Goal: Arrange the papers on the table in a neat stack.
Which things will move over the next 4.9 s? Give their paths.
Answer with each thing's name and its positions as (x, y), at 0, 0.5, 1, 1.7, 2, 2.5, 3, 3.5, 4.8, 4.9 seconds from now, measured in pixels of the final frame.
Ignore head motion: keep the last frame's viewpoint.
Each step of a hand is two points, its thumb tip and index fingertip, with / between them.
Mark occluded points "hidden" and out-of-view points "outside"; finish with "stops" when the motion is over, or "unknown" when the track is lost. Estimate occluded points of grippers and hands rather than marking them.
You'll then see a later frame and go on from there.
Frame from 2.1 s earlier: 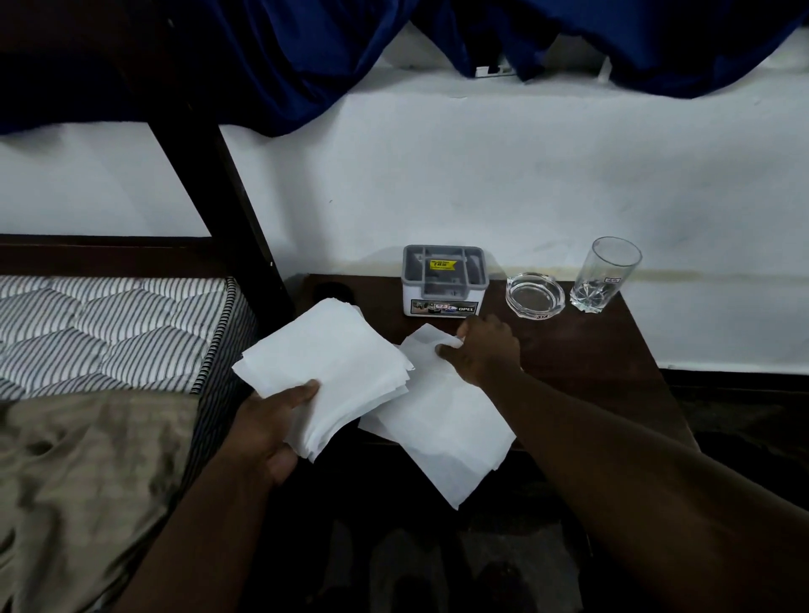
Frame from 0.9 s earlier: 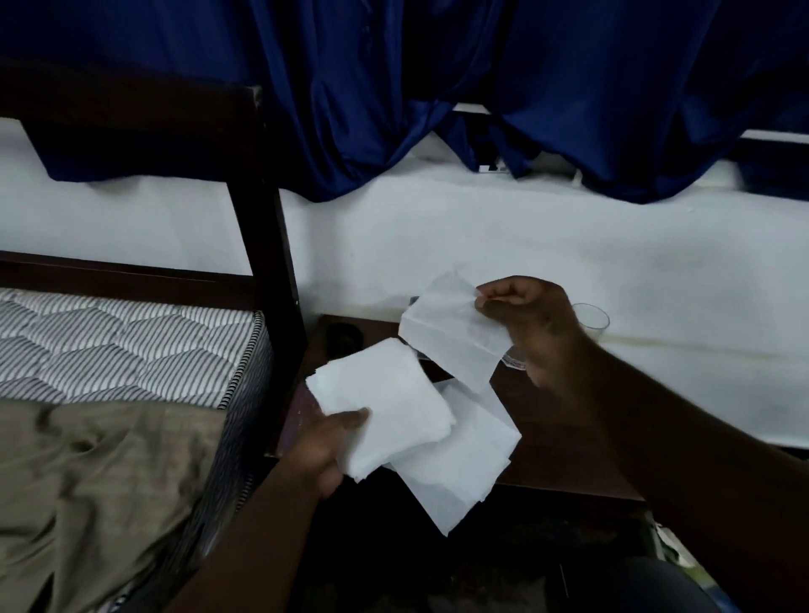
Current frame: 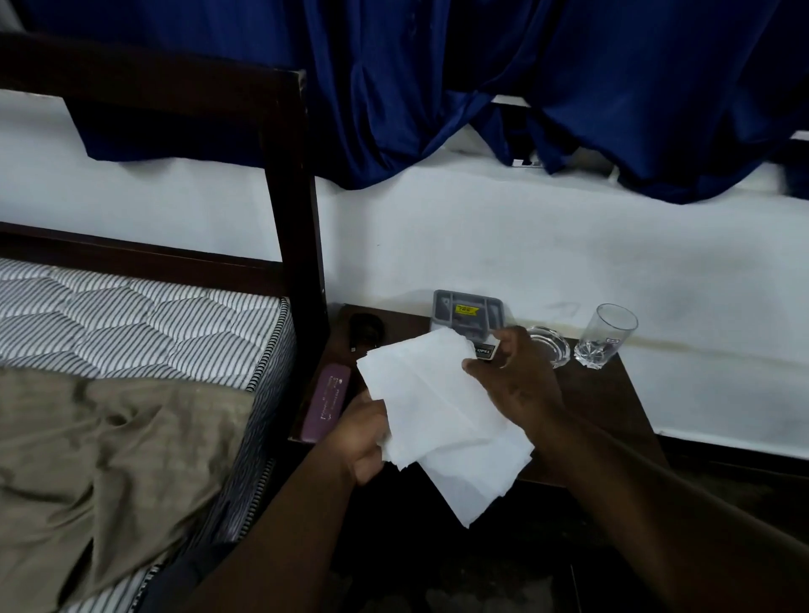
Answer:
stack of white paper napkins: (420, 404) (417, 403) (368, 389) (369, 383) (368, 384) (376, 393) (379, 395) (379, 396) (415, 394) (416, 394)
white paper napkin: (478, 468) (478, 468) (476, 438) (479, 430) (492, 410) (506, 396) (489, 408) (513, 371) (447, 376) (449, 378)
left hand: (412, 414)/(427, 395) (410, 422)/(414, 405) (358, 407)/(363, 398) (360, 402)/(364, 387) (360, 403)/(362, 385) (365, 411)/(361, 393) (367, 412)/(361, 394) (368, 410)/(364, 392) (383, 382)/(410, 378) (387, 381)/(417, 378)
right hand: (465, 366)/(490, 343) (495, 375)/(498, 369) (498, 431)/(520, 405) (504, 408)/(513, 409) (515, 391)/(522, 390) (535, 401)/(540, 399) (493, 417)/(519, 406) (513, 389)/(528, 368) (471, 372)/(473, 354) (475, 374)/(473, 358)

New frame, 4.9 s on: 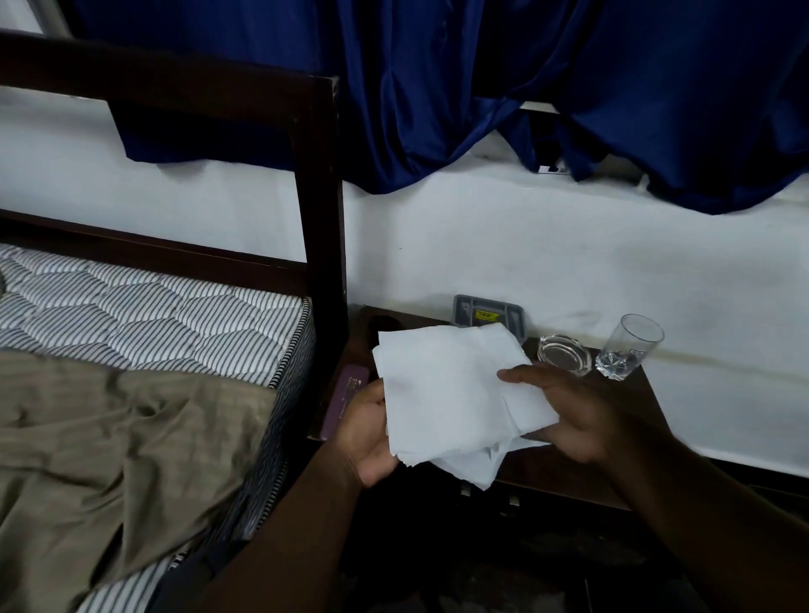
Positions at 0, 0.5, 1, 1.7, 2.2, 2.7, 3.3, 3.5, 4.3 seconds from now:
stack of white paper napkins: (436, 398) (443, 405) (439, 401) (439, 417) (440, 403) (446, 400) (403, 392) stops
white paper napkin: (474, 384) (471, 391) (478, 377) (455, 334) (446, 380) (450, 385) hidden hidden hidden
white paper napkin: (474, 465) (474, 465) (474, 465) (474, 465) (474, 465) (474, 465) (474, 465) (474, 465) (494, 418)
left hand: (407, 384)/(437, 383) (401, 364)/(436, 371) (417, 374)/(440, 377) (424, 383)/(454, 383) (399, 351)/(447, 367) (430, 382)/(452, 381) (388, 387)/(406, 392) (386, 383)/(404, 385) (387, 380)/(405, 377)
right hand: (497, 381)/(495, 365) (494, 384)/(491, 376) (502, 354)/(500, 341) (460, 341)/(466, 325) (465, 370)/(478, 378) (464, 385)/(475, 382) (492, 421)/(508, 400) (478, 426)/(503, 397) (484, 413)/(489, 406)

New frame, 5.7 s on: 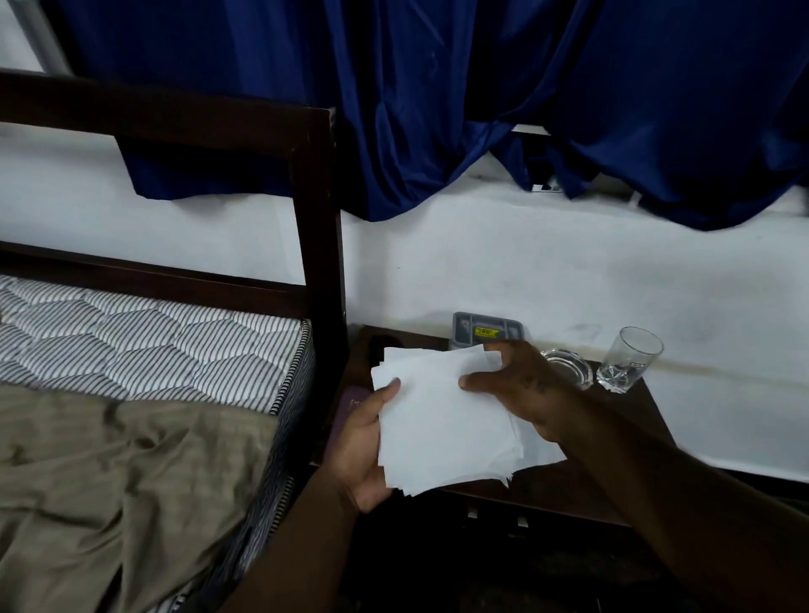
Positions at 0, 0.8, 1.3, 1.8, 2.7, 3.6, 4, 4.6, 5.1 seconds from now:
stack of white paper napkins: (442, 423) (446, 421) (458, 419) (471, 437) (465, 418) (485, 450) (489, 454) (502, 447) (505, 458)
white paper napkin: (540, 449) (520, 423) (570, 374) (500, 336) hidden hidden hidden hidden hidden
left hand: (403, 381)/(438, 391) (419, 408)/(433, 393) (437, 412)/(456, 411) (413, 378)/(453, 389) (447, 401)/(469, 398) (458, 438)/(465, 425) (462, 434)/(462, 407) (475, 424)/(493, 430) (459, 402)/(478, 411)
right hand: (461, 384)/(456, 368) (517, 449)/(544, 418) (556, 357)/(565, 353) (515, 346)/(513, 327) (480, 407)/(500, 404) (516, 450)/(508, 435) (524, 454)/(513, 433) (531, 468)/(517, 423) (534, 456)/(522, 436)

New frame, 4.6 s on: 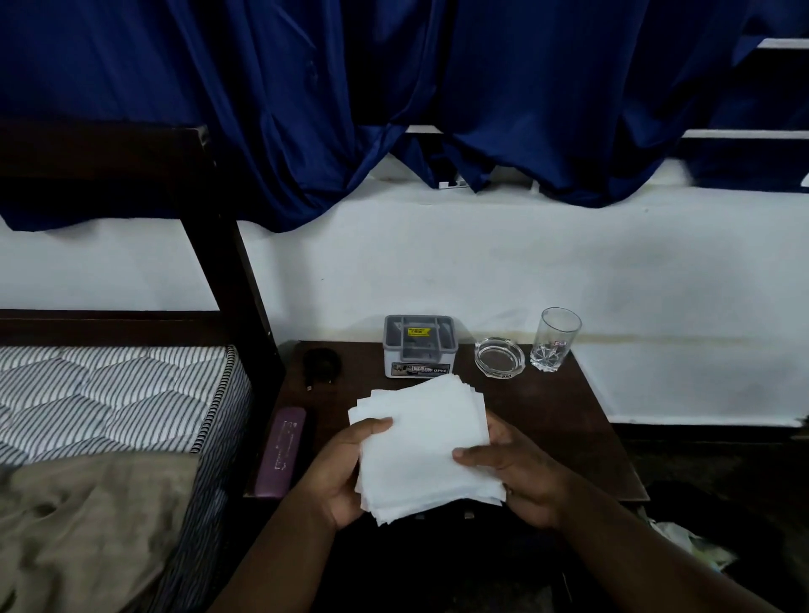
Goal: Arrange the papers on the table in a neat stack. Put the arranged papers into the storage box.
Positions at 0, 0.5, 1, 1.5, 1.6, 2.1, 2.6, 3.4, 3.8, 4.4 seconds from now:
stack of white paper napkins: (425, 447) (434, 457) (439, 451) (455, 420) (455, 414) (475, 325) (495, 308) (460, 312) (453, 313) (450, 315)
left hand: (396, 429)/(416, 432) (382, 409)/(406, 414) (398, 391)/(444, 406) (422, 422)/(412, 408) (441, 424)/(433, 410) (451, 354)/(449, 344) (469, 335)/(466, 308) (460, 348)/(452, 321) (456, 353)/(449, 327) (440, 355)/(436, 321)
right hand: (453, 464)/(439, 420) (462, 450)/(450, 431) (441, 405)/(427, 436) (454, 419)/(442, 403) (453, 413)/(440, 398) (469, 359)/(461, 341) (468, 308)/(464, 321) (450, 316)/(450, 336) (439, 322)/(455, 322) (452, 327)/(471, 311)

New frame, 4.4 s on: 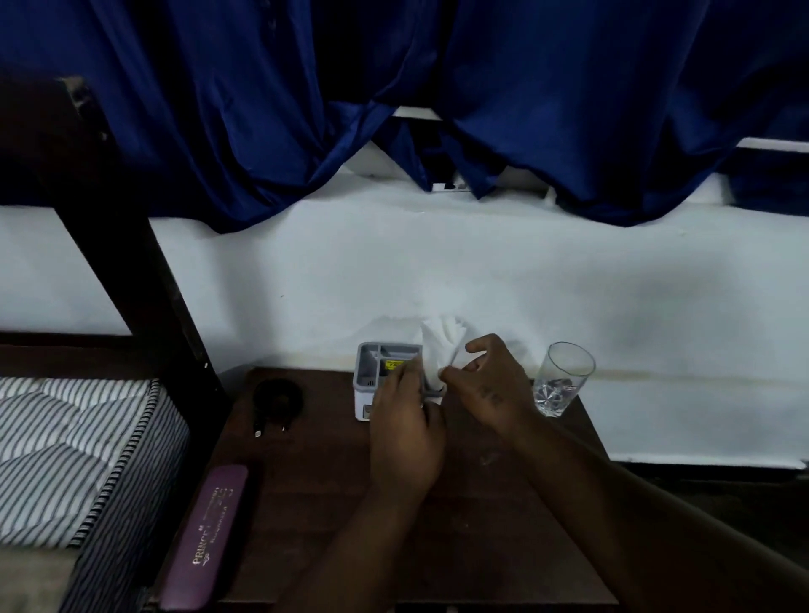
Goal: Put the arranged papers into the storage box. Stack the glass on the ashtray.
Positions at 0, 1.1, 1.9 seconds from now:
clear drinking glass: (561, 379) (561, 379) (545, 353)
left hand: (425, 406)/(422, 361) (577, 383)/(543, 336) (549, 355)/(543, 325)
right hand: (441, 370)/(467, 348) (590, 393)/(612, 367) (560, 367)/(570, 337)

